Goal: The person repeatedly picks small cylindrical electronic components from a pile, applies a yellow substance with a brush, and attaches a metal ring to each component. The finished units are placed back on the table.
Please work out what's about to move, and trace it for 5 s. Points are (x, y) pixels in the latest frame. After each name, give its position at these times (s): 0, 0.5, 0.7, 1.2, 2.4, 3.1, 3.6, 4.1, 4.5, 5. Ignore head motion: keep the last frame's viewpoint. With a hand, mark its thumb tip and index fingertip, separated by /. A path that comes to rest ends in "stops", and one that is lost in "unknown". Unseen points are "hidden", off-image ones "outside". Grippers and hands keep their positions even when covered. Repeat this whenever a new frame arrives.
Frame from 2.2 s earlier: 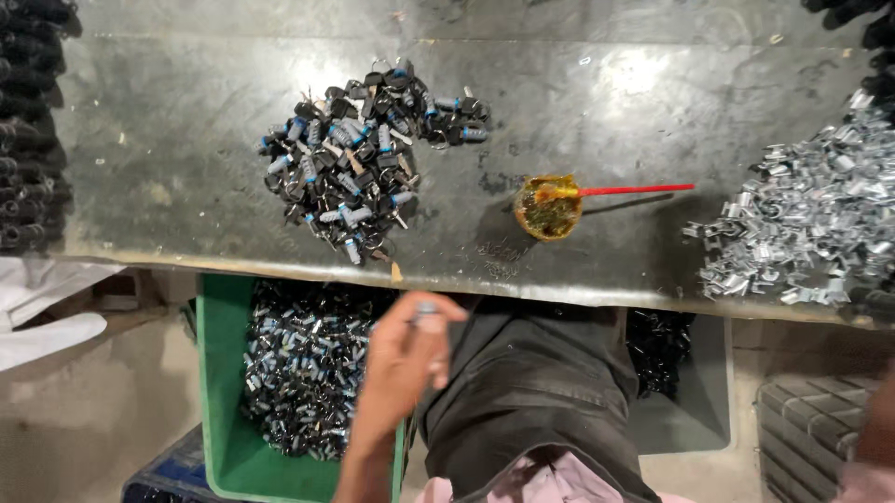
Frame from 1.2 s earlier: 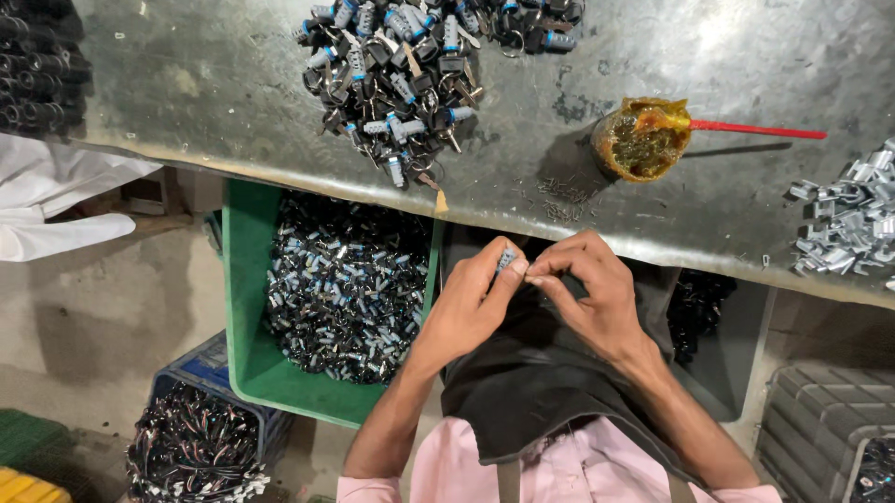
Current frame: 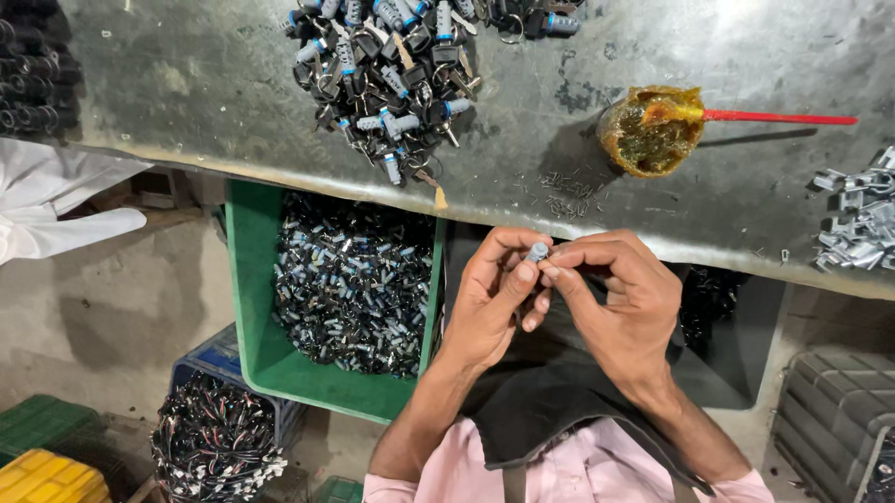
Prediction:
red-handled brush: (761, 117) (761, 117) (761, 117) (761, 117) (761, 117) (761, 117) (761, 117) (761, 117) (747, 128) (787, 212)
grey-blue lock cylinder with key: (537, 254) (547, 262) (549, 264) (556, 246) hidden hidden hidden hidden hidden hidden
grey-blue lock cylinder with key: (456, 106) (456, 106) (456, 106) (456, 106) (456, 106) (440, 113) (533, 257) (549, 280) (557, 238) (585, 181)
left hand: (526, 265)/(539, 245) (536, 272)/(550, 253) (539, 276)/(553, 257) (537, 256)/(550, 237) (414, 290)/(413, 271) (446, 129)/(428, 114) (519, 272)/(529, 248) (531, 286)/(553, 270) (540, 256)/(551, 234) (554, 202)/(569, 192)
right hand: (555, 269)/(562, 255) (564, 274)/(577, 264) (570, 277)/(583, 268) (820, 154)/(742, 130) (643, 253)/(635, 234) (510, 232)/(507, 210) (547, 273)/(556, 262) (560, 289)/(580, 270) (841, 145)/(760, 140) (839, 215)/(816, 214)

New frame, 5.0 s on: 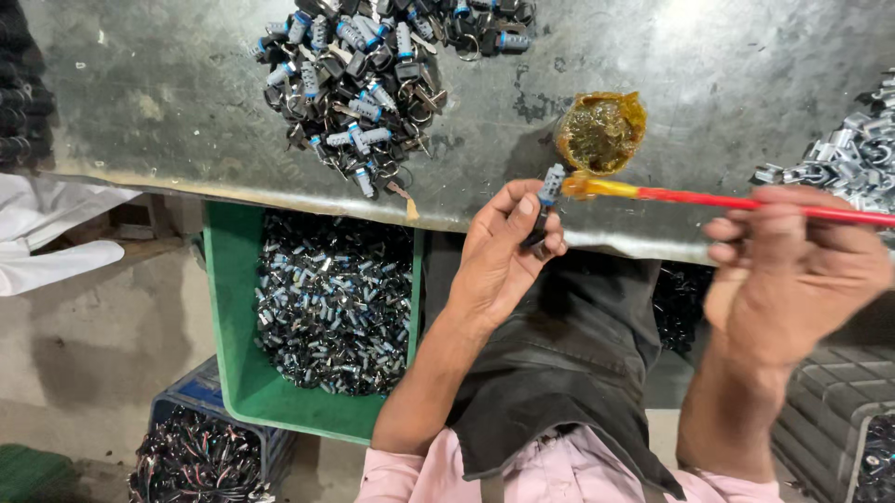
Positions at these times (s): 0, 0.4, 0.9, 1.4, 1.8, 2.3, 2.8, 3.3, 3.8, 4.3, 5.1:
red-handled brush: (734, 203) (727, 159) (677, 159) (677, 159) (677, 159) (677, 159) (677, 159) (741, 181) (734, 153) (667, 172) (667, 172)
grey-blue lock cylinder with key: (512, 42) (512, 42) (484, 128) (453, 224) (491, 255) (548, 263) (552, 285) (552, 213) (524, 225) hidden hidden
grey-blue lock cylinder with key: hidden hidden hidden (458, 96) (458, 96) (458, 96) (458, 96) (458, 96) (458, 96) (458, 96) (512, 257)
left hand: (523, 207)/(537, 198) (444, 290)/(437, 265) (497, 109)/(506, 82) (450, 238)/(473, 220) (492, 264)/(511, 244) (540, 277)/(554, 258) (539, 284)/(561, 269) (530, 221)/(542, 210) (500, 236)/(522, 211) (466, 134)/(446, 132) (548, 260)/(549, 255)
right hand: (782, 204)/(763, 205) (754, 164)/(727, 162) (587, 244)/(581, 216) (570, 244)/(583, 194) (595, 258)/(600, 237) (564, 275)/(575, 268) (581, 288)/(602, 250) (765, 198)/(760, 188) (717, 176)/(695, 184) (583, 256)/(588, 207) (565, 267)/(576, 257)

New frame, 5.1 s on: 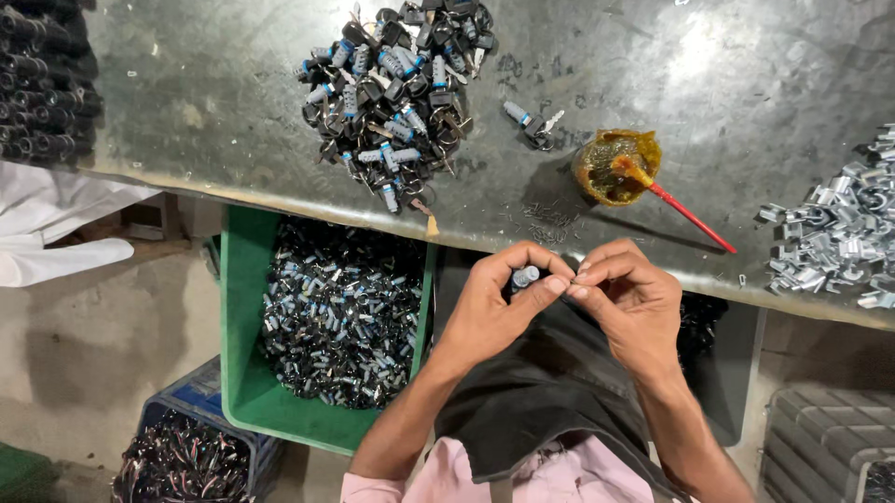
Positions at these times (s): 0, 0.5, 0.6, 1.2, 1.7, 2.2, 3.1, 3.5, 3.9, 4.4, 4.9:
red-handled brush: (675, 205) (675, 205) (675, 205) (675, 205) (675, 205) (693, 204) (692, 194) stops
grey-blue lock cylinder with key: (524, 277) (483, 225) (482, 242) (526, 272) (534, 275) (544, 249) (473, 297) hidden hidden hidden hidden
grey-blue lock cylinder with key: (520, 115) (520, 115) (520, 115) (520, 115) (520, 115) (520, 115) (520, 115) (520, 115) (473, 134) (513, 265) (525, 279)
left hand: (559, 282)/(560, 277) (490, 230)/(488, 217) (491, 247)/(496, 227) (516, 282)/(531, 268) (521, 282)/(539, 270) (525, 263)/(535, 245) (465, 300)/(487, 274) (482, 134)/(491, 125) (468, 150)/(457, 132) (502, 276)/(513, 258) (514, 287)/(526, 270)
right hand: (573, 291)/(585, 281) (541, 272)/(548, 264) (539, 276)/(547, 267) (543, 284)/(551, 274) (546, 286)/(556, 279) (736, 233)/(710, 213) (584, 272)/(579, 247) (470, 255)/(478, 213) (464, 255)/(466, 214) (528, 281)/(537, 271) (541, 292)/(549, 276)

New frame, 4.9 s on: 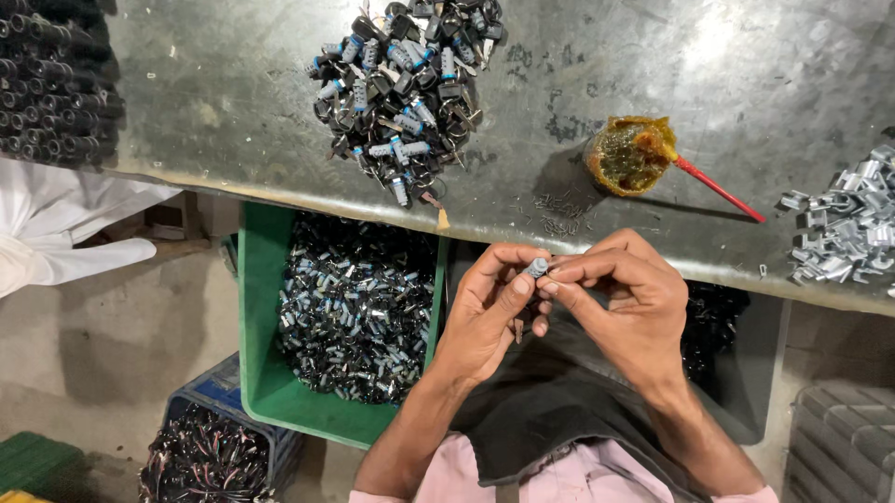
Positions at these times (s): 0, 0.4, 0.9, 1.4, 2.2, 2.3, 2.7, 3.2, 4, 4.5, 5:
red-handled brush: (703, 179) (703, 179) (795, 213) (782, 180) (683, 200) (683, 200) (683, 200) (683, 200) (777, 223) (698, 198) (698, 198)
grey-blue lock cylinder with key: (536, 270) (551, 278) (573, 198) (553, 228) hidden hidden hidden hidden hidden hidden hidden
grey-blue lock cylinder with key: (414, 148) (414, 148) (414, 148) (414, 148) (437, 151) (423, 161) (556, 262) (565, 274) (580, 197) (496, 284) hidden
left hand: (525, 279)/(538, 262) (531, 284)/(550, 265) (551, 209)/(563, 203) (522, 240)/(541, 226) (436, 163)/(425, 145) (428, 172)/(414, 159) (537, 266)/(558, 256) (546, 279)/(566, 268) (557, 211)/(572, 204) (490, 287)/(505, 250) (432, 176)/(405, 168)
right hand: (553, 284)/(561, 268) (626, 276)/(630, 231) (784, 213)/(781, 208) (727, 200)/(709, 193) (621, 279)/(627, 235) (634, 283)/(632, 254) (581, 289)/(594, 278) (578, 290)/(590, 277) (774, 220)/(770, 214) (679, 218)/(673, 201) (615, 257)/(637, 210)

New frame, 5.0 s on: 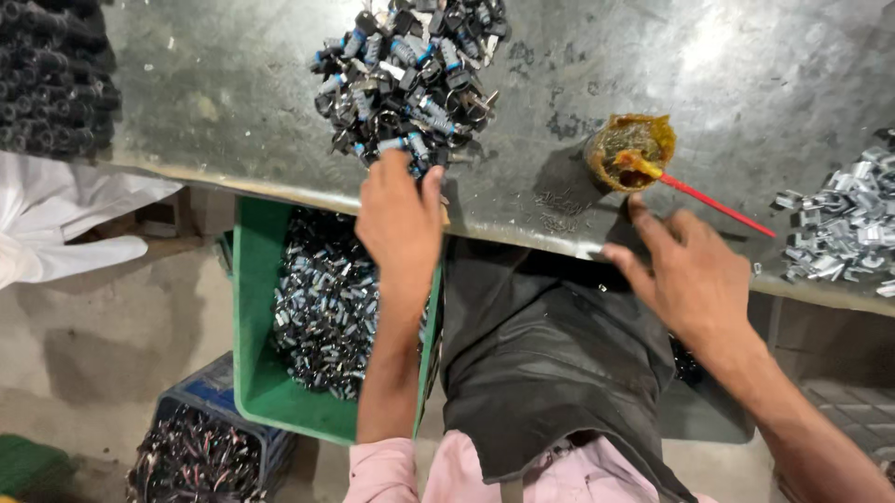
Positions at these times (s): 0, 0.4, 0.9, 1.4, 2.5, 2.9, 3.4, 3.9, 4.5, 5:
red-handled brush: (696, 196) (696, 196) (696, 196) (696, 196) (696, 196) (696, 196) (757, 206) (763, 213) (689, 195) (689, 195)
grey-blue lock cylinder with key: hidden hidden hidden (509, 258) (550, 272) (556, 277) (566, 230) (582, 200) hidden hidden
left hand: (432, 173)/(405, 165) (452, 188)/(448, 170) (454, 172)/(431, 171) (501, 260)/(523, 249) (534, 275)/(548, 266) (539, 279)/(558, 272) (549, 243)/(555, 228) (555, 209)/(572, 205) (403, 271)/(389, 257) (452, 191)/(440, 167)
right hand: (613, 255)/(635, 209) (634, 281)/(640, 267) (631, 293)/(640, 289) (559, 288)/(570, 276) (568, 287)/(579, 272) (569, 290)/(584, 275) (763, 207)/(765, 198) (783, 214)/(769, 208) (618, 244)/(624, 212) (615, 276)/(614, 256)

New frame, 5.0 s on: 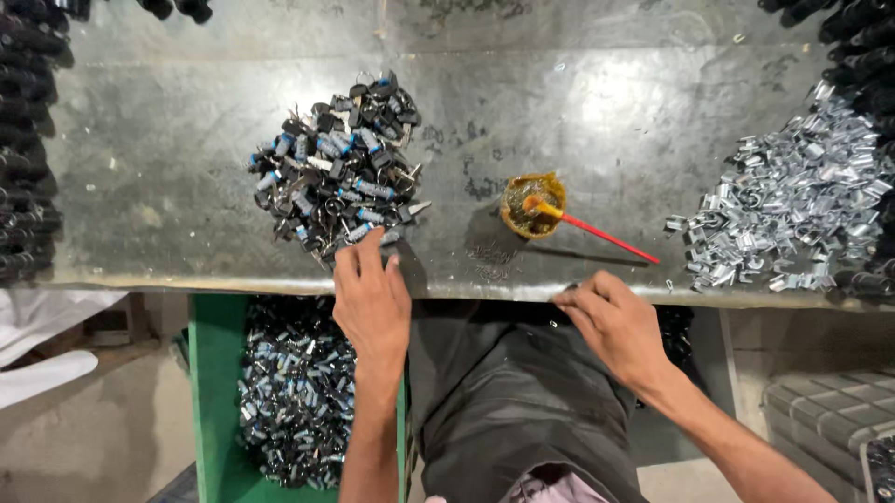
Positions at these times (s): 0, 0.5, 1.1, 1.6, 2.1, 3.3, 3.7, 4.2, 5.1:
red-handled brush: (593, 232) (593, 232) (593, 232) (593, 232) (661, 229) (613, 197) stops
grey-blue lock cylinder with key: hidden (410, 273) (483, 306) (497, 315) (489, 267) hidden hidden hidden hidden
grey-blue lock cylinder with key: hidden (402, 249) (402, 249) (402, 249) (402, 249) (409, 251) (411, 268) (511, 303) (518, 305)
left hand: (399, 258)/(383, 238) (410, 281)/(416, 269) (464, 304)/(485, 295) (474, 309)/(501, 308) (479, 284)/(484, 270) (420, 260)/(393, 257) (430, 286)/(431, 270) (534, 307)/(529, 307) (518, 319)/(525, 299)
right hand: (564, 311)/(558, 293) (549, 308)/(555, 302) (504, 312)/(514, 305) (515, 319)/(525, 309) (658, 228)/(652, 222) (582, 306)/(585, 262) (561, 318)/(564, 306) (552, 315)/(553, 301) (533, 316)/(544, 306)

